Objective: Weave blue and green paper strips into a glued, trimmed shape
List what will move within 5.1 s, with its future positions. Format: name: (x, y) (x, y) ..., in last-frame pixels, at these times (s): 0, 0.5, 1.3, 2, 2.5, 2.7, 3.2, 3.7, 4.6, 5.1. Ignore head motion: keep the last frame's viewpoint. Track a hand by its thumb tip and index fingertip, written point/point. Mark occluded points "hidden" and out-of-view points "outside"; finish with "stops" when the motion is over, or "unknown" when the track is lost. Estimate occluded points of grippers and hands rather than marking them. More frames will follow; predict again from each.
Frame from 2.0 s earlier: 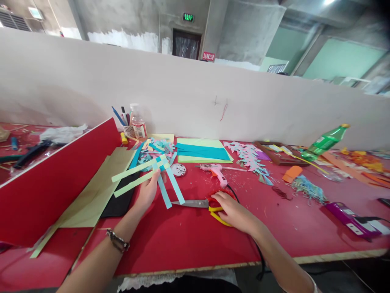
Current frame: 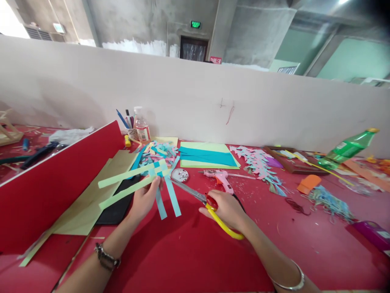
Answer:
woven blue and green paper shape: (158, 170) (159, 171) (160, 171) (163, 169) (158, 165) (158, 165) (159, 165) (160, 165) (160, 166) (180, 177)
scissors with red and yellow handles: (206, 200) (206, 202) (206, 203) (209, 202) (206, 199) (205, 201) (203, 205) (201, 206) (201, 208) (209, 195)
left hand: (160, 177)/(160, 189) (160, 177)/(160, 190) (156, 175)/(159, 184) (154, 172)/(156, 179) (150, 170)/(152, 182) (148, 171)/(152, 183) (146, 171)/(155, 169) (147, 171)/(155, 168) (149, 171)/(151, 181) (172, 191)/(177, 175)
right hand: (201, 208)/(211, 206) (201, 211)/(212, 209) (201, 213)/(215, 211) (205, 212)/(219, 211) (203, 212)/(212, 207) (202, 219)/(209, 207) (198, 220)/(208, 211) (197, 222)/(208, 212) (198, 220)/(211, 217) (203, 202)/(213, 209)

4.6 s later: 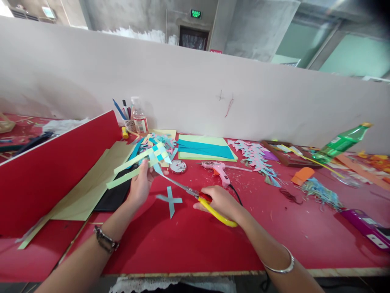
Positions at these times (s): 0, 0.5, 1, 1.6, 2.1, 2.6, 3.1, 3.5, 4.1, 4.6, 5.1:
woven blue and green paper shape: (157, 155) (178, 166) (199, 184) (189, 181) (155, 151) (158, 152) (160, 153) (161, 154) (159, 153) (158, 149) (165, 153)
scissors with red and yellow handles: (198, 195) (205, 182) (213, 180) (210, 180) (204, 189) (204, 188) (204, 188) (204, 188) (205, 188) (201, 187) (201, 189)
left hand: (146, 159)/(149, 170) (169, 179)/(175, 164) (180, 186)/(187, 170) (182, 183)/(178, 193) (152, 159)/(152, 171) (153, 161)/(152, 173) (155, 162)/(154, 172) (155, 162)/(155, 167) (155, 162)/(155, 164) (150, 159)/(153, 160) (155, 162)/(160, 163)
right hand: (194, 207)/(207, 205) (200, 189)/(209, 197) (203, 186)/(208, 201) (201, 188)/(206, 198) (199, 197)/(208, 193) (198, 197)/(208, 193) (199, 197)/(210, 195) (199, 196)/(210, 195) (199, 196)/(212, 196) (198, 202)/(207, 192) (198, 201)/(207, 195)

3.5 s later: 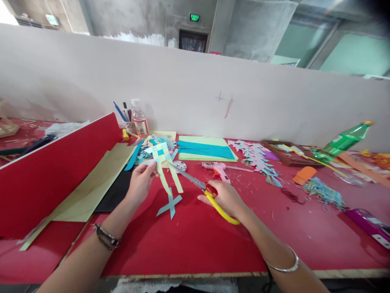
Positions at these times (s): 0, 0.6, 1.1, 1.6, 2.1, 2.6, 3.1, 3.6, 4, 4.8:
woven blue and green paper shape: (160, 155) (159, 153) (158, 150) (165, 154) (164, 154) (164, 154) (165, 155) (155, 150) (158, 153) (197, 180)
left hand: (155, 163)/(155, 167) (154, 163)/(155, 165) (150, 160)/(153, 161) (155, 162)/(160, 164) (156, 163)/(160, 164) (157, 163)/(160, 165) (158, 164)/(160, 167) (148, 159)/(154, 162) (148, 159)/(157, 164) (173, 212)/(162, 187)
right hand: (199, 197)/(211, 195) (199, 196)/(212, 196) (198, 202)/(208, 193) (198, 201)/(207, 195) (198, 200)/(208, 196) (199, 199)/(210, 196) (199, 199)/(211, 198) (202, 199)/(208, 195) (206, 196)/(208, 194) (198, 182)/(199, 187)

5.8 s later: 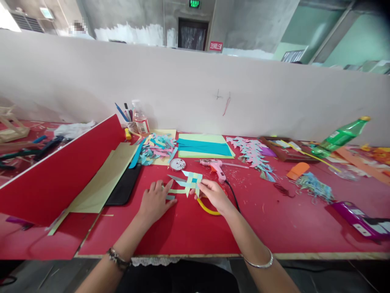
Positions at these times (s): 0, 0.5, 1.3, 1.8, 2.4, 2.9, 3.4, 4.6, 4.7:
woven blue and green paper shape: (193, 182) (192, 184) (190, 196) (185, 208) (186, 207) (173, 205) (168, 204) (157, 190) (157, 188)
bunch of blue and green paper strip offcuts: (172, 195) (170, 189) (147, 156) (152, 130) hidden hidden hidden hidden hidden
left hand: (171, 197)/(170, 181) (164, 193)/(168, 188) (148, 157)/(142, 162) (155, 130)/(153, 128) (149, 156)/(151, 151) (169, 204)/(167, 215) (162, 201)/(162, 215) (164, 191)/(161, 196) (164, 190)/(160, 193)
right hand: (196, 184)/(193, 188) (196, 185)/(191, 190) (194, 197)/(188, 198) (190, 214)/(186, 212) (190, 211)/(191, 218) (181, 205)/(179, 212) (180, 203)/(178, 212) (209, 200)/(207, 191) (209, 200)/(207, 189)

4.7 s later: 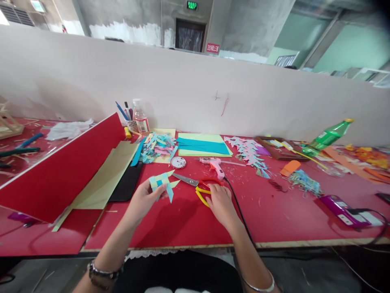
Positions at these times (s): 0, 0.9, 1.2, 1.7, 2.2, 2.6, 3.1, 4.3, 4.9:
woven blue and green paper shape: (161, 183) (160, 160) (158, 150) (158, 151) (159, 152) (159, 152) (165, 156) (166, 160) (170, 168)
scissors with red and yellow handles: (197, 184) (206, 186) (193, 196) (194, 199) (196, 200) (196, 200) (196, 197) (206, 192) (223, 189)
left hand: (169, 184)/(164, 188) (166, 163)/(164, 163) (166, 155)/(162, 155) (165, 154)/(162, 153) (167, 154)/(163, 152) (167, 154)/(163, 153) (173, 156)/(169, 156) (170, 166)/(165, 161) unknown
right hand: (209, 195)/(207, 185) (197, 197)/(200, 196) (187, 206)/(195, 205) (188, 208)/(194, 209) (189, 208)/(194, 209) (189, 208)/(194, 210) (190, 204)/(193, 208) (203, 196)/(208, 209) (223, 193)/(217, 208)

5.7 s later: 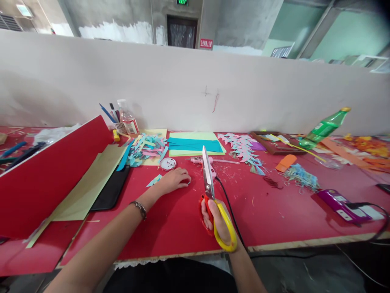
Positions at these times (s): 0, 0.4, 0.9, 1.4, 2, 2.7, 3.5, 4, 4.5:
left hand: (189, 184)/(190, 182) (190, 184)/(188, 186) (148, 151)/(147, 153) (139, 146)/(137, 150) (174, 187)/(173, 182) (175, 183)/(178, 177) (174, 179)/(179, 179) (175, 178)/(175, 181) (178, 181)/(181, 180)

